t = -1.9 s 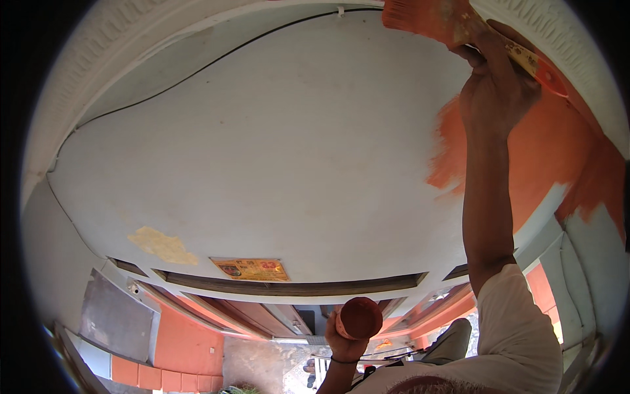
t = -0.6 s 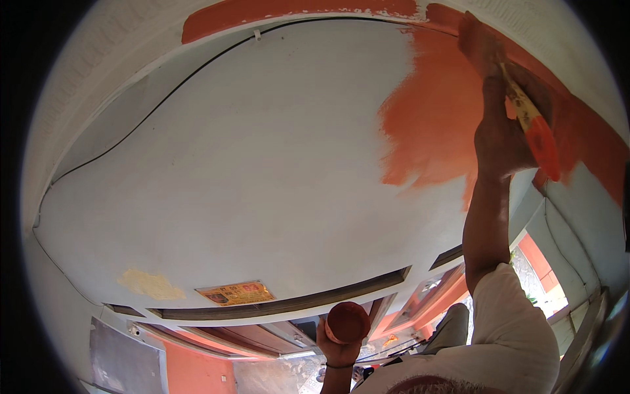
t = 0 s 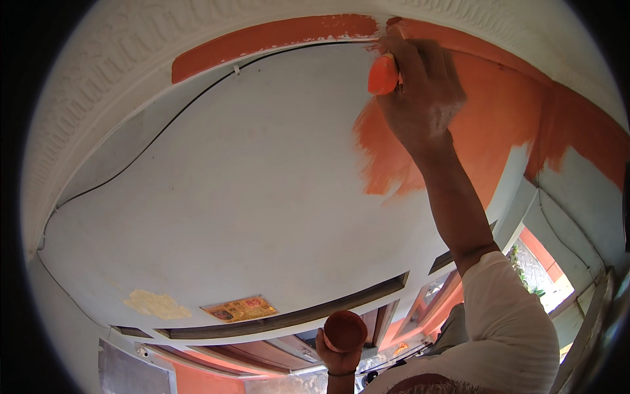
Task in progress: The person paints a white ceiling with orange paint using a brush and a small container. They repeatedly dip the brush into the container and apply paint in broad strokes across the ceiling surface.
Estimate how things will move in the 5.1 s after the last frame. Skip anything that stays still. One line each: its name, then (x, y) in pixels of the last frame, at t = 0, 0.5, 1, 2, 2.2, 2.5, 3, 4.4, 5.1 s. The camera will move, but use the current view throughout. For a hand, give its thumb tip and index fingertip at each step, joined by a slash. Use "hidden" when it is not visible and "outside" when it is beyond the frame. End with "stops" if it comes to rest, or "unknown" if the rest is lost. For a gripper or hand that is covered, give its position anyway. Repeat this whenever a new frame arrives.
paintbrush with orange-tipped yellow handle: (389, 57) (363, 58) (337, 59) (384, 98) (430, 130) (442, 117) (319, 64) (397, 43) (427, 48)
small round container of orange paint: (344, 332) (342, 333) (341, 334) (344, 344) (351, 357) (350, 360) (353, 346) stops
right hand: (394, 55)/(386, 39) (377, 59)/(359, 38) (354, 58)/(335, 39) (384, 102)/(398, 80) (444, 134)/(448, 118) (456, 128)/(463, 111) (341, 63)/(335, 42) (409, 37)/(408, 24) (441, 46)/(439, 34)

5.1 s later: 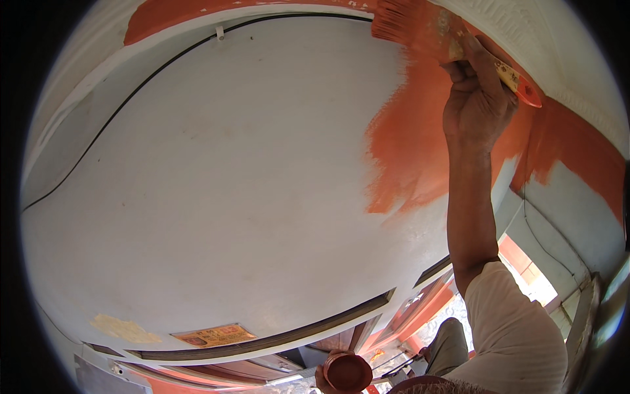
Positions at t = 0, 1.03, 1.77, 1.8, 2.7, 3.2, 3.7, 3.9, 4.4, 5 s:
paintbrush with orange-tipped yellow handle: (461, 49) (485, 65) (512, 104) (510, 103) (453, 76) (405, 72) (376, 92) (460, 97) (407, 54) (340, 58)
small round container of orange paint: (348, 373) (348, 373) (347, 382) (347, 381) (349, 378) (346, 380) (344, 381) (344, 381) (346, 382) (340, 385)
left hand: (315, 365)/(334, 347) (311, 365)/(335, 350) (311, 369)/(338, 354) (311, 369)/(338, 354) (312, 374)/(335, 353) (309, 376)/(332, 354) (308, 379)/(329, 356) (307, 377)/(327, 355) (311, 376)/(324, 357) (304, 385)/(324, 360)
right hand: (479, 50)/(477, 37) (497, 64)/(495, 56) (504, 92)/(508, 91) (500, 89)/(505, 87) (435, 61)/(436, 54) (387, 49)/(379, 38) (347, 52)/(333, 42) (426, 69)/(430, 63) (393, 39)/(384, 29) (327, 34)/(304, 29)

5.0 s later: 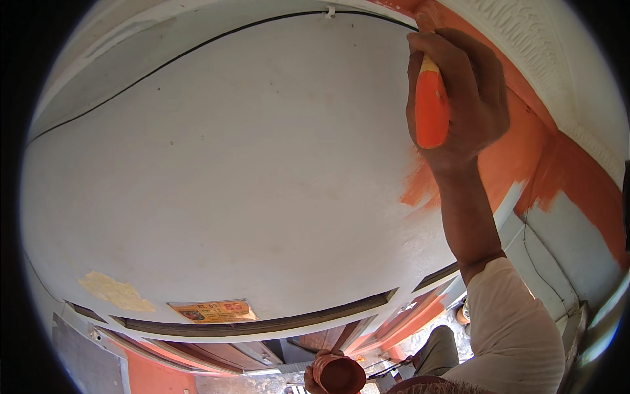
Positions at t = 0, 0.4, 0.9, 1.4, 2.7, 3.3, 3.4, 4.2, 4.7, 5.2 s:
paintbrush with orange-tipped yellow handle: (429, 64) (474, 111) (437, 65) (396, 59) (414, 59) (386, 112) (386, 122) (357, 89) (471, 116) (423, 107)
small round container of orange paint: (341, 374) (341, 375) (340, 376) (338, 377) (335, 379) (335, 379) (335, 379) (332, 384) (327, 382) (335, 382)
left hand: (304, 371)/(327, 348) (305, 372)/(326, 348) (304, 369)/(328, 349) (294, 370)/(316, 353) (292, 373)/(317, 354) (288, 374)/(312, 355) (287, 375)/(312, 355) (287, 377)/(314, 356) (288, 373)/(314, 355) (294, 372)/(321, 353)
right hand: (419, 43)/(415, 36) (452, 76)/(454, 69) (426, 46)/(423, 39) (387, 41)/(382, 27) (405, 42)/(404, 28) (363, 85)/(363, 72) (362, 111)/(371, 110) (355, 83)/(362, 95) (463, 115)/(471, 112) (420, 106)/(430, 117)

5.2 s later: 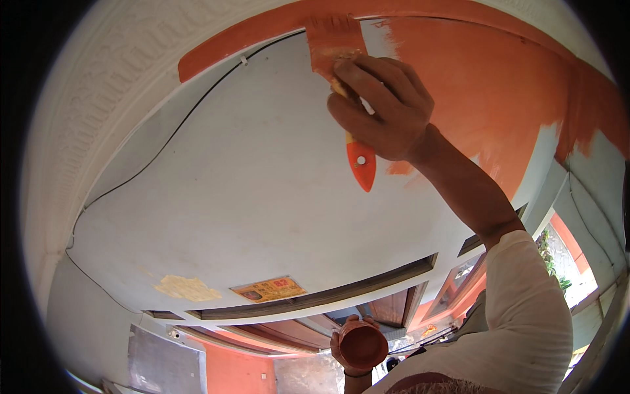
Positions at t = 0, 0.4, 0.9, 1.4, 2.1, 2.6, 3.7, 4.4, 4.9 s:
paintbrush with orange-tipped yellow handle: (345, 97) (371, 79) (402, 82) (382, 81) (405, 80) (355, 92) (284, 123) (392, 45) (286, 108)
right hand: (344, 95)/(350, 104) (368, 81)/(373, 88) (384, 77)/(382, 75) (359, 71)/(358, 68) (385, 71)/(382, 71) (337, 85)/(330, 87) (273, 115)/(259, 125) (380, 38)/(381, 34) (294, 95)/(283, 99)

